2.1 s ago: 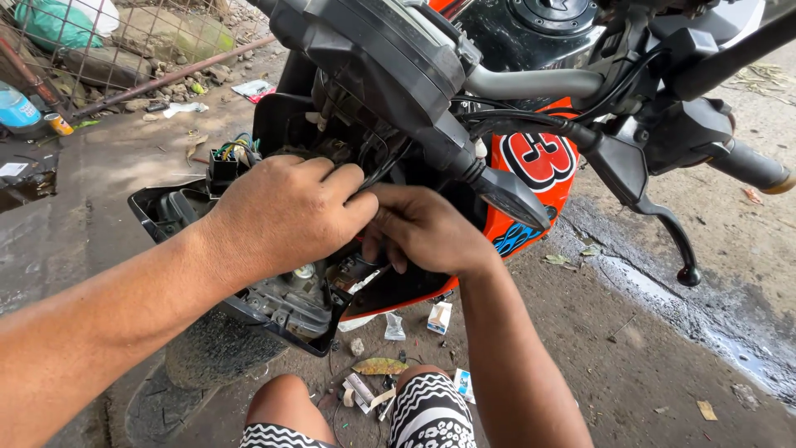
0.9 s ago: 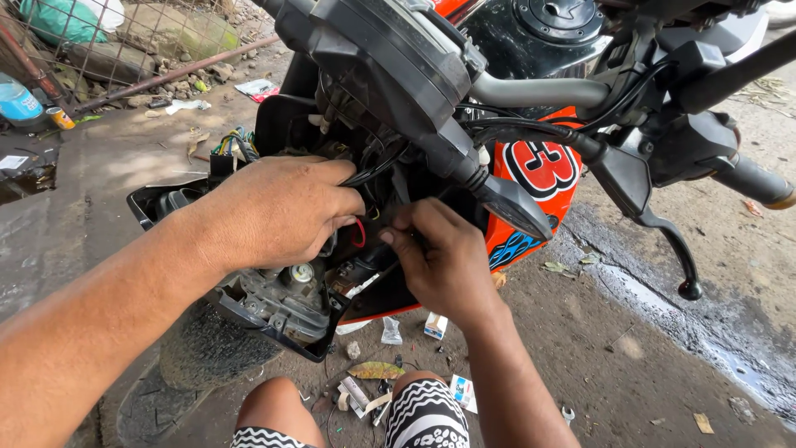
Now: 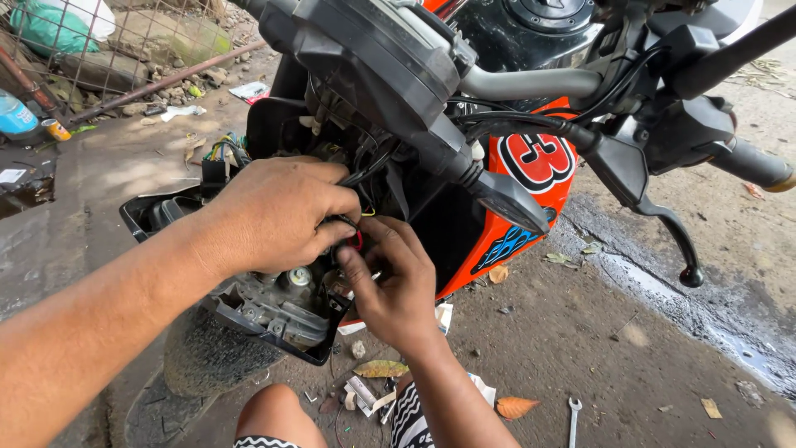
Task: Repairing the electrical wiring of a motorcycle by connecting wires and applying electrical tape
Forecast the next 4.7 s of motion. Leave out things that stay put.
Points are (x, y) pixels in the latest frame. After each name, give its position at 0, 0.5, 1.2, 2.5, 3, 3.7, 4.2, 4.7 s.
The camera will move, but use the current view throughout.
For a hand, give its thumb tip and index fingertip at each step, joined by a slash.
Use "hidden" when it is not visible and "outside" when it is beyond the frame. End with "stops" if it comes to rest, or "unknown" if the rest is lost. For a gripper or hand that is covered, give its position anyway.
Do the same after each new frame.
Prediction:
thin black wire: (347, 227) (355, 231) (366, 236) hidden hidden (350, 234) (355, 247) (351, 240)
left hand: (348, 233)/(343, 222) (345, 228)/(349, 225) (353, 232)/(348, 228) (340, 213)/(343, 210) (345, 227)/(339, 220) (338, 238)/(341, 235) (340, 221)/(338, 222) (344, 227)/(339, 226)
right hand: (342, 255)/(358, 222) (361, 232)/(367, 205) (372, 244)/(398, 259) (344, 231)/(352, 218) (355, 234)/(355, 223) (359, 238)/(343, 214) (352, 251)/(362, 250) (354, 250)/(349, 238)

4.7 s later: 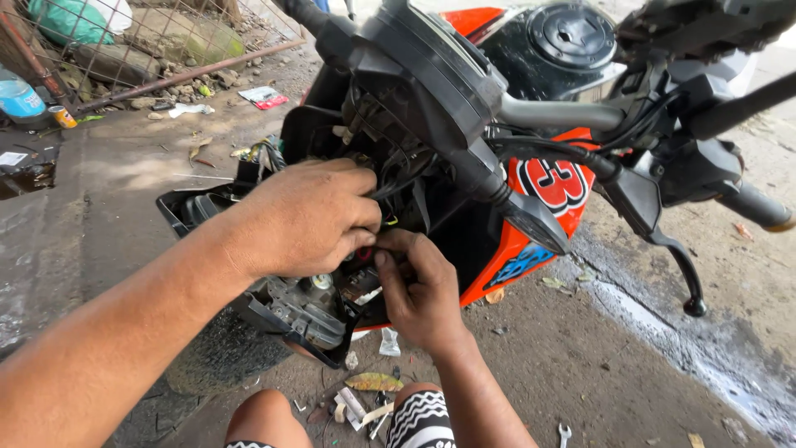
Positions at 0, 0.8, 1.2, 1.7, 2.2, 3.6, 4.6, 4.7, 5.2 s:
thin black wire: (377, 249) (379, 237) (377, 270) (375, 238) (389, 255) (399, 246) (395, 247) (396, 248) (388, 237)
left hand: (371, 236)/(364, 234) (368, 237)/(366, 233) (369, 232)/(360, 228) (380, 246)/(385, 229) (374, 415)/(386, 404) (395, 263)/(398, 253) (390, 262)/(390, 253) (400, 269)/(393, 255) (389, 262)/(394, 256)
right hand: (379, 259)/(376, 247) (383, 240)/(385, 232) (381, 273)/(380, 263) (373, 248)/(371, 256) (398, 264)/(393, 252) (414, 258)/(408, 251) (403, 257)/(401, 255) (408, 261)/(402, 256) (392, 244)/(393, 239)

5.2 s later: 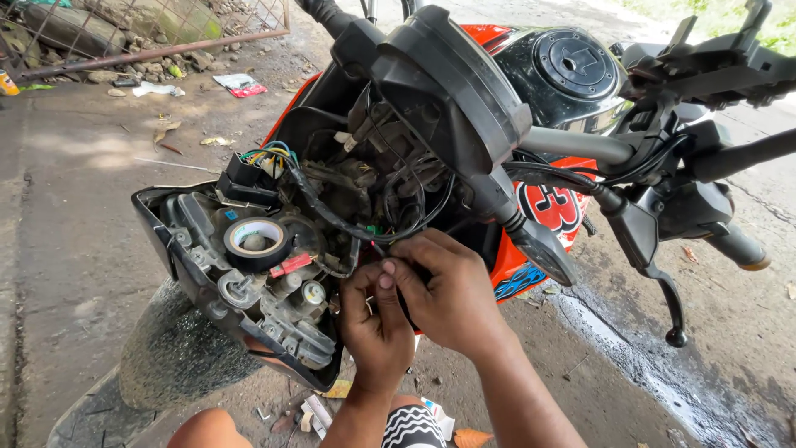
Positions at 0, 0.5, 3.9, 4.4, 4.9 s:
black relay with coloured wire harness: (249, 182) (249, 182) outside outside (309, 447)
left hand: (384, 281)/(388, 274) (387, 276)/(393, 264) (390, 413)/(394, 446) outside/(324, 404) outside/(309, 395)
right hand: (391, 263)/(391, 257) (395, 256)/(392, 261) outside/(517, 436) (423, 389)/(429, 356) (363, 316)/(373, 305)

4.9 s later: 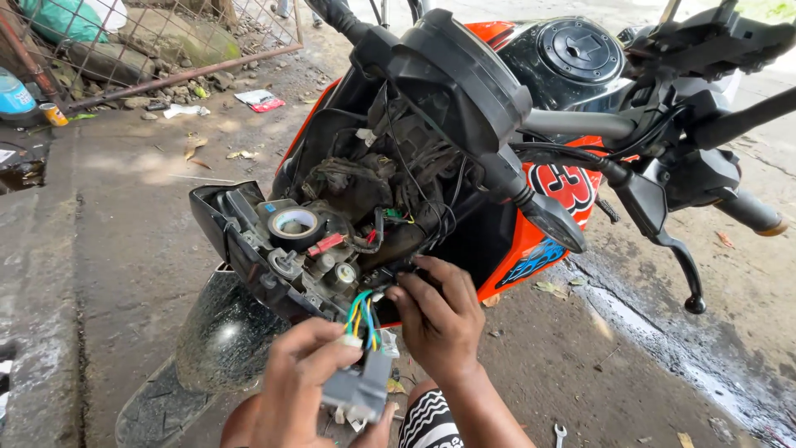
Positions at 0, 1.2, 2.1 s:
black relay with coloured wire harness: (358, 383) (439, 292) (453, 377)
left hand: (389, 411)/(353, 349) (346, 228)/(359, 216) (385, 205)/(393, 212)
right hand: (394, 287)/(402, 276) (427, 314)/(477, 297) (436, 371)/(456, 339)

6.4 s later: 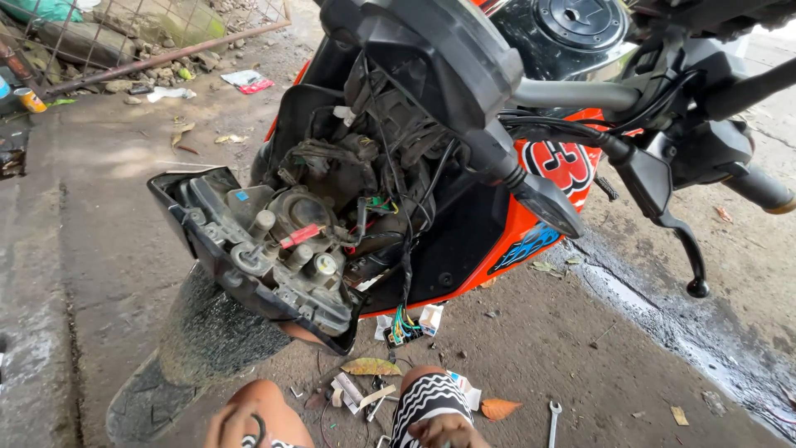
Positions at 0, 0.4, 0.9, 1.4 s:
roll of black electrical tape: hidden (196, 312) (321, 354) hidden
left hand: (265, 439)/(261, 407) (226, 321)/(193, 302) (342, 353)/(332, 330) (366, 407)/(364, 428)
right hand: (413, 381)/(415, 378) (450, 436)/(437, 421) unknown

